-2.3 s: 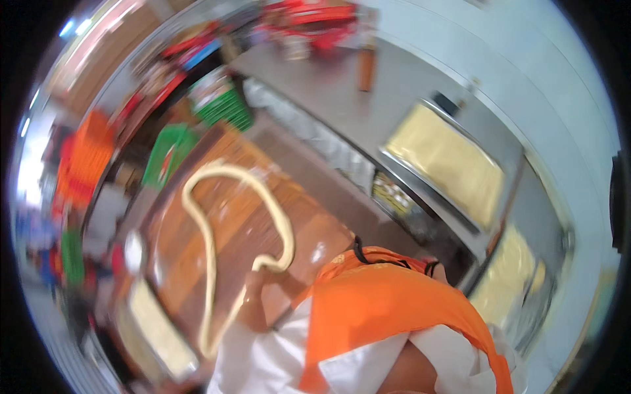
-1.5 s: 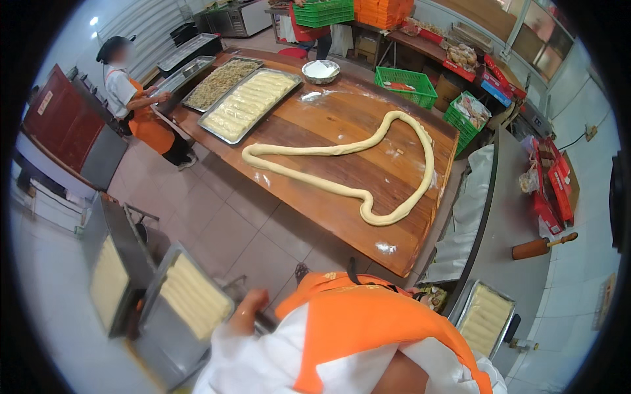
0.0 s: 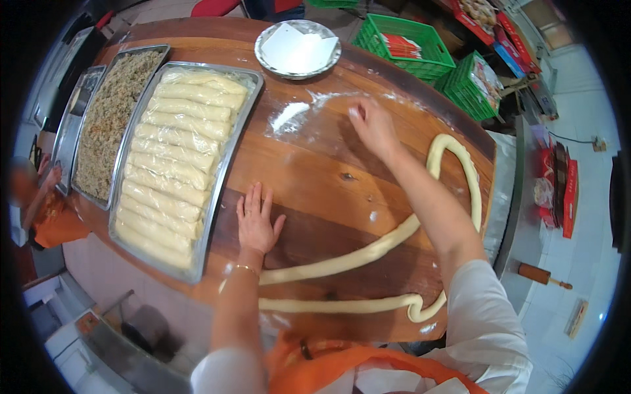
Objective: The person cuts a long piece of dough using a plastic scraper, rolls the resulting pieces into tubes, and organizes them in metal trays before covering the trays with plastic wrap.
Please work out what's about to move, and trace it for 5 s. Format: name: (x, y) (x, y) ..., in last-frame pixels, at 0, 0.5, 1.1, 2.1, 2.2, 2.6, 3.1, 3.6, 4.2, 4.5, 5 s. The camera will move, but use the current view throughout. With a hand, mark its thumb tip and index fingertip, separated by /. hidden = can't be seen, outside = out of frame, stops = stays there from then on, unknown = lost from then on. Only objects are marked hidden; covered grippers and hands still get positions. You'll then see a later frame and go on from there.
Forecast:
long dough rope: (461, 153) (461, 153) (461, 153) (461, 153) (411, 175) (390, 187) (410, 181) (456, 175) (469, 180) (468, 176) (469, 183)
white plastic dough scraper: (314, 52) (309, 54) (325, 18) (236, 302) (220, 301) (213, 301) (204, 290) (335, 322) (363, 316) (363, 316) (370, 285)
left hand: (281, 215)/(269, 188) (283, 222)/(272, 194) (284, 221)/(272, 194) (234, 297)/(224, 286) (242, 299)/(227, 289) (245, 292)/(233, 290) (243, 297)/(234, 298) (257, 301)/(259, 285) (244, 277)/(245, 257) (219, 287)/(224, 274) (280, 290)/(277, 263)
right hand: (351, 110)/(354, 107) (316, 50)/(328, 47) (328, 38)/(322, 36) (260, 293)/(259, 288) (251, 299)/(251, 294) (247, 297)/(248, 294) (228, 290)/(229, 288) (348, 308)/(353, 302) (366, 306)/(370, 303) (367, 307)/(371, 303) (374, 272)/(381, 271)

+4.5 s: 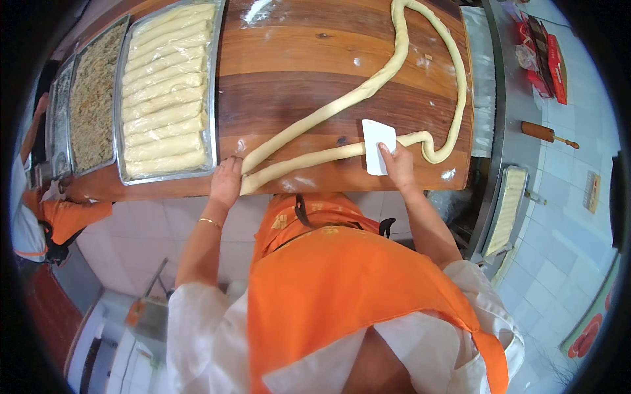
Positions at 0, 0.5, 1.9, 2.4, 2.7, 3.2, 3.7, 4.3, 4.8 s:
white plastic dough scraper: (379, 147) (374, 107) (400, 112) (381, 117) (371, 122) (362, 152) (409, 106) (412, 94) (412, 94)
left hand: (238, 174)/(239, 158) (295, 152)/(285, 124) (304, 150)/(313, 135) (315, 160)/(312, 129) (344, 157)/(344, 119) (313, 162)/(306, 125) (281, 187)/(279, 160) (265, 189)/(260, 172) (257, 185)/(257, 172)
right hand: (380, 145)/(384, 144) (376, 106)/(382, 106) (403, 117)/(398, 109) (384, 121)/(385, 118) (373, 117)/(376, 114) (371, 154)/(369, 145) (417, 106)/(414, 106) (371, 153)/(371, 144) (386, 138)/(379, 127)

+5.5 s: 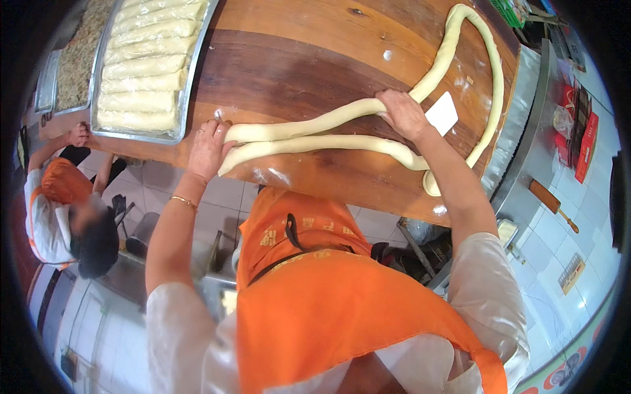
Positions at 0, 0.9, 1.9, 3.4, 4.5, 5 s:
long dough rope: (479, 22) (493, 45) (485, 32) (507, 105) (495, 34) (498, 32)
white plastic dough scraper: (442, 114) (437, 116) (371, 141) (431, 200) (441, 206) (441, 206)
left hand: (231, 143)/(228, 124) (215, 165)/(229, 140) (344, 147)/(351, 115) (371, 141)/(379, 110) (219, 107)/(223, 79) (319, 62)/(319, 20)
right hand: (382, 116)/(381, 104) (428, 117)/(456, 134) (372, 140)/(378, 146) (433, 206)/(433, 211) (250, 84)/(238, 65) (471, 44)/(486, 34)

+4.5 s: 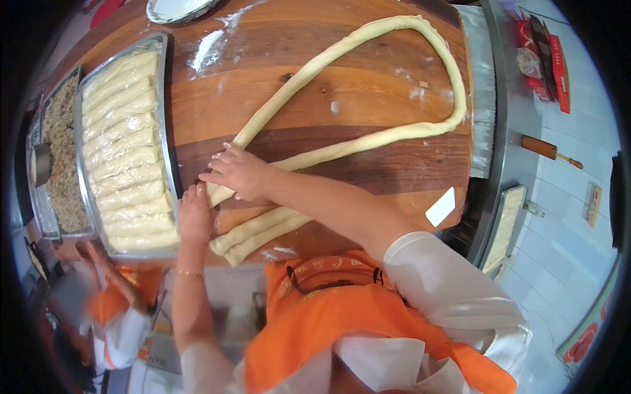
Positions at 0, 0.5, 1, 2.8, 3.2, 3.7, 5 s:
long dough rope: (426, 28) (428, 22) (415, 18) (467, 79) (460, 82) (458, 85) (476, 95)
left hand: (210, 210)/(202, 187) (274, 146)/(255, 109) (316, 60)/(303, 41) (272, 148)/(259, 127) (217, 171)/(203, 163) (225, 175)/(205, 150) (218, 163)/(207, 156)
right hand: (226, 187)/(209, 176) (409, 43)/(419, 25) (410, 24)/(417, 7) (415, 118)/(407, 99) (353, 112)/(344, 94) (348, 120)/(336, 95) (436, 197)/(453, 206)

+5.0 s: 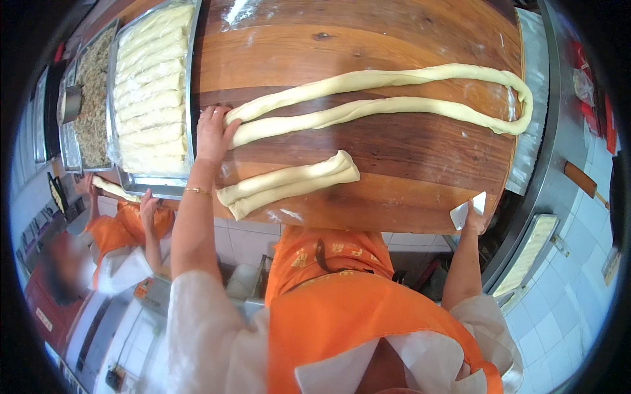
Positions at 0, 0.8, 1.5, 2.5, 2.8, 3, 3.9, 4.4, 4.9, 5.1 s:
long dough rope: (525, 97) (525, 100) (517, 100) (511, 94) (519, 100) (520, 99) (525, 102) (519, 95) (512, 92) (509, 92)
white plastic dough scraper: (467, 210) (468, 213) (354, 111) (432, 132) (460, 158) (458, 158) (447, 153) (439, 149) (405, 142) (386, 141)
left hand: (238, 120)/(229, 111) (248, 159)/(239, 143) (261, 138)/(258, 126) (381, 122)/(382, 90) (395, 133)/(402, 106) (401, 132)/(410, 112) (397, 96)/(395, 70) (395, 89)/(393, 71) (312, 108)/(297, 77) (242, 129)/(227, 106)
right hand: (467, 199)/(482, 215) (473, 205)/(482, 204) (358, 111)/(366, 107) (441, 133)/(446, 130) (468, 158)/(470, 154) (465, 159)/(466, 157) (452, 155)/(454, 152) (446, 150)/(449, 146) (411, 143)/(414, 136) (391, 144)/(393, 136)

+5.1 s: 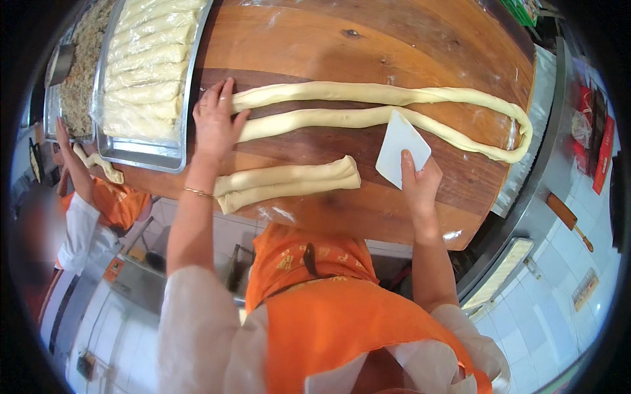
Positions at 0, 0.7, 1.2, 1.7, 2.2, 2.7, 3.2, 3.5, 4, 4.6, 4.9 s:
white plastic dough scraper: (402, 149) (372, 113) (363, 98) (364, 140) (459, 190) (493, 114) (474, 87) (496, 85) (473, 124) (438, 216) (446, 202)
left hand: (245, 109)/(234, 81) (255, 137)/(238, 96) (250, 140)/(235, 100) (248, 138)/(231, 101) (366, 138)/(379, 96) (372, 161)/(369, 127) (372, 188)/(366, 160) (380, 182)/(378, 153) (370, 183)/(370, 158) (343, 191)/(346, 165) (331, 177)/(334, 151)
right hand: (406, 153)/(408, 145) (373, 110)/(381, 109) (365, 94)/(371, 94) (368, 154)/(370, 152) (461, 186)/(464, 186) (497, 106)/(497, 108) (475, 81)/(475, 81) (494, 89)/(493, 90) (472, 128)/(469, 129) (442, 206)/(446, 202) (450, 237)/(458, 236)

